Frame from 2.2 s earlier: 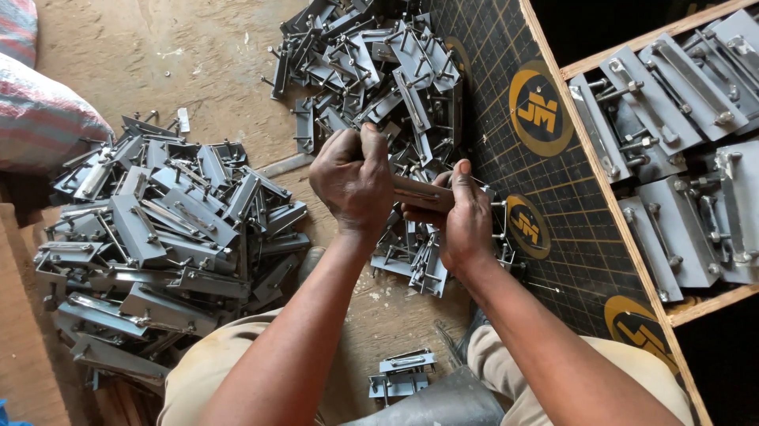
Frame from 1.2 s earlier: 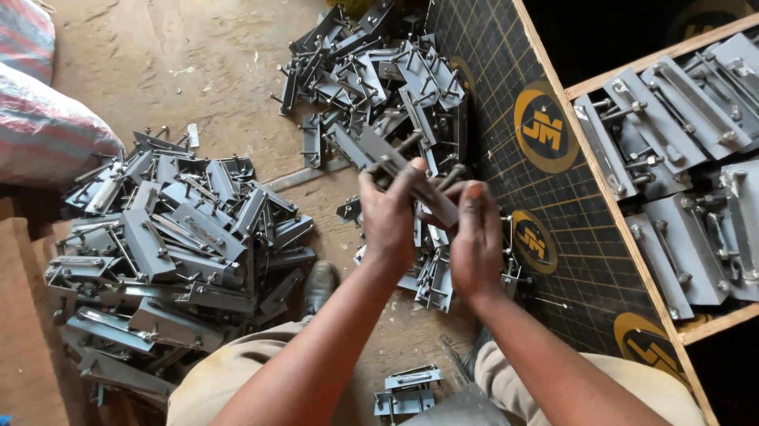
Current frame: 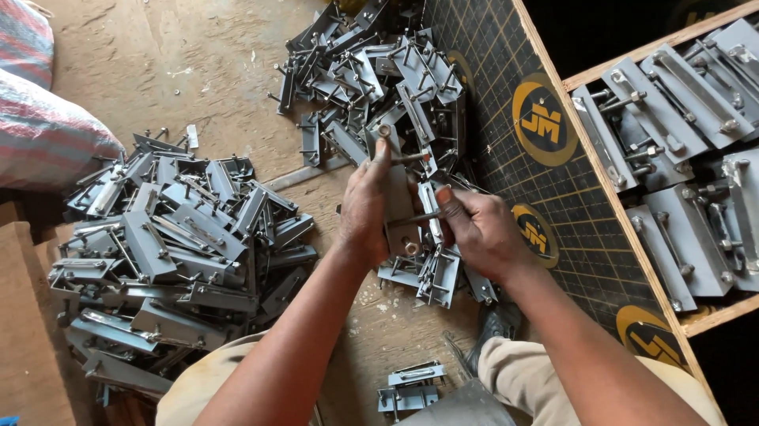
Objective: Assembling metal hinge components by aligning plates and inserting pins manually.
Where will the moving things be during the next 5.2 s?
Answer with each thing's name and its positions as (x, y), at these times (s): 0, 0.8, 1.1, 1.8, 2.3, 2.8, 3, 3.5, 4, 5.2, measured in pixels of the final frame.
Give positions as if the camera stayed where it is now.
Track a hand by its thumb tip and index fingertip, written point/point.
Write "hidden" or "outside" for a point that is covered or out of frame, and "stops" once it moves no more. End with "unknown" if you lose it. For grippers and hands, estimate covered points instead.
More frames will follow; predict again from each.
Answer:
grey metal angle bracket with bolts: (396, 199) (395, 203) (396, 203) (396, 201) (397, 203) (394, 199) (402, 204) (409, 206) (422, 216) (435, 223)
left hand: (377, 142)/(394, 163) (382, 148)/(401, 171) (393, 153)/(391, 167) (385, 155)/(394, 179) (400, 151)/(392, 174) (385, 156)/(390, 175) (383, 158)/(396, 178) (420, 158)/(428, 186) (448, 173)/(451, 199) (439, 175)/(444, 196)
right hand: (446, 190)/(447, 231) (430, 211)/(439, 222) (432, 206)/(442, 231) (428, 215)/(442, 231) (427, 207)/(445, 239) (420, 233)/(432, 217) (428, 211)/(451, 240) (441, 191)/(450, 172) (460, 178)/(464, 221) (459, 171)/(463, 212)

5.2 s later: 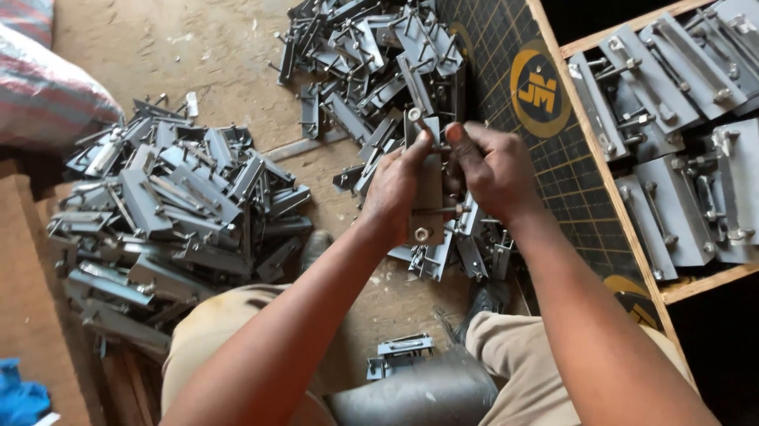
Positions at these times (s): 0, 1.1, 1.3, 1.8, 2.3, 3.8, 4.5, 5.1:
grey metal angle bracket with bolts: (425, 180) (391, 196) (388, 189) (380, 184) (394, 196) (395, 195) (367, 187) (351, 184)
left hand: (430, 130)/(435, 155) (398, 155)/(403, 168) (409, 162)/(405, 168) (403, 162)/(391, 158) (420, 185)/(394, 162) (414, 189)/(385, 149) (381, 166)/(345, 142) (371, 161)/(347, 150)
right hand: (449, 126)/(453, 171) (415, 170)/(420, 166) (421, 150)/(431, 185) (425, 149)/(432, 141) (443, 131)/(431, 168) (427, 190)/(432, 161) (413, 235)/(403, 218) (390, 214)/(402, 233)

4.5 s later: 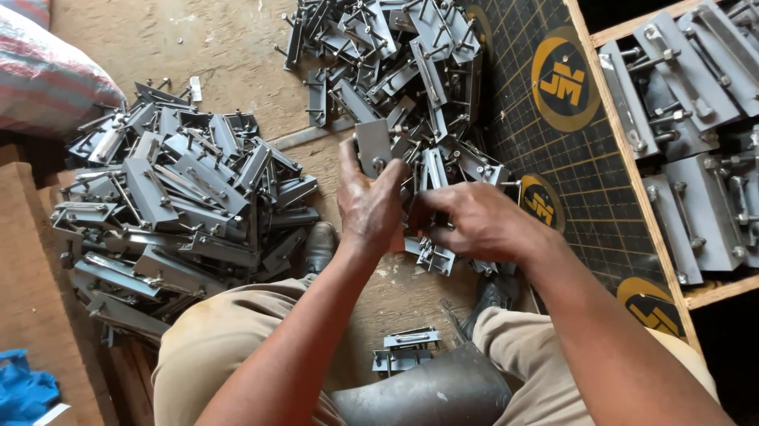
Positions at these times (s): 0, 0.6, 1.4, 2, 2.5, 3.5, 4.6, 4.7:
grey metal angle bracket with bolts: (382, 183) (366, 180) (368, 182) (368, 182) (364, 181) (365, 182) (386, 189) (394, 193)
left hand: (399, 162)/(360, 135) (388, 157)/(362, 144) (382, 158)/(352, 154) (388, 153)/(366, 150) (385, 151)/(366, 152) (383, 157)/(362, 153) (410, 177)/(386, 153) (425, 185)/(403, 151)
right hand: (430, 234)/(419, 216) (407, 213)/(418, 232) (404, 206)/(427, 229) (407, 201)/(433, 232) (406, 211)/(421, 222) (414, 208)/(426, 218) (435, 173)/(434, 158) (433, 168)/(435, 138)

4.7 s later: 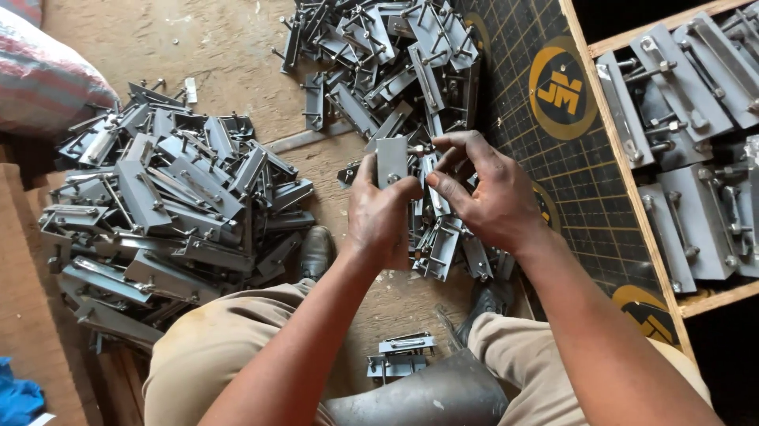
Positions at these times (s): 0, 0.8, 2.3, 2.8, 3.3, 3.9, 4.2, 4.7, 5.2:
grey metal angle bracket with bolts: (394, 199) (414, 200) (418, 199) (413, 199) (407, 200) (411, 208) (420, 217) (425, 212) (354, 184)
left hand: (425, 192)/(403, 157) (439, 204)/(431, 170) (447, 200)/(432, 168) (453, 189)/(427, 164) (424, 193)/(430, 166) (411, 178)/(415, 168) (422, 161)/(431, 174) (432, 162)/(430, 163) (371, 169)/(362, 151)
right hand: (433, 175)/(435, 144) (442, 179)/(444, 162) (456, 145)/(444, 166) (469, 133)/(443, 165) (460, 149)/(452, 157) (433, 171)/(433, 165) (436, 171)/(437, 170) (440, 157)/(440, 169) (447, 147)/(419, 159)

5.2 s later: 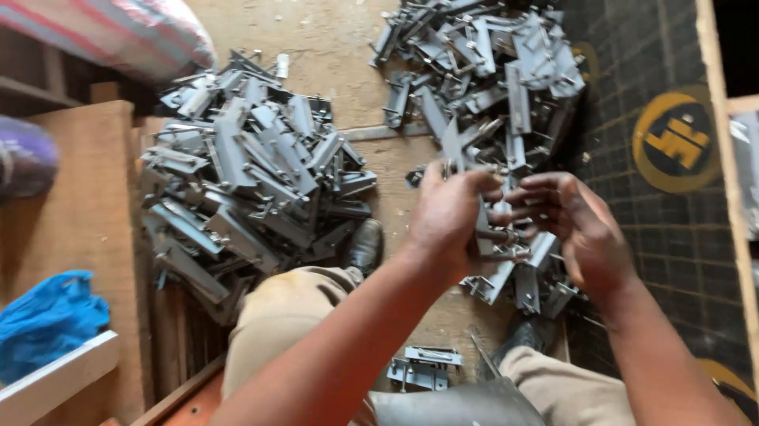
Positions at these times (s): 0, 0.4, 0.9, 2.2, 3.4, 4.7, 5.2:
grey metal angle bracket with bolts: (468, 195) (234, 103) (117, 67) (219, 96) stops
grey metal angle bracket with bolts: hidden hidden hidden (420, 155) (539, 121) (713, 149) (635, 160)
small grey metal bracket: hidden hidden hidden hidden (495, 142) (544, 202) (509, 207)
left hand: (493, 184)/(477, 164) (228, 82)/(256, 82) (114, 58)/(103, 31) (286, 111)/(287, 91) (437, 143)/(435, 143) (558, 231)/(539, 197) (520, 231)/(503, 206)
right hand: (569, 178)/(525, 183) (510, 196)/(479, 210) (416, 171)/(410, 180) (351, 183)/(353, 169) (561, 147)/(560, 163) (666, 146)/(639, 150) (632, 153)/(620, 167)

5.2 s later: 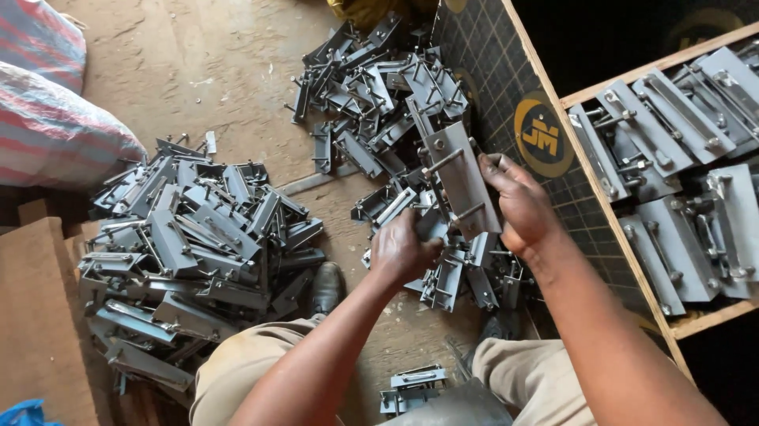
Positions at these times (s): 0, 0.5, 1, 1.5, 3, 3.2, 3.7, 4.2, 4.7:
grey metal angle bracket with bolts: (463, 181) (488, 172) (438, 196) (432, 202) (428, 232) (429, 235) (427, 231) (434, 233) (427, 233)
left hand: (439, 245)/(422, 226) (423, 197)/(440, 172) (443, 204)/(437, 185) (442, 201)/(426, 178) (414, 183)/(433, 201) (416, 186)/(431, 202) (412, 182)/(430, 200) (422, 189)/(437, 200) (413, 186)/(433, 198)
right hand: (496, 162)/(493, 174) (490, 170)/(466, 171) (471, 174)/(449, 184) (441, 194)/(443, 213) (442, 186)/(441, 196) (455, 174)/(448, 207) (438, 187)/(439, 191) (449, 181)/(448, 209) (443, 185)/(445, 209)

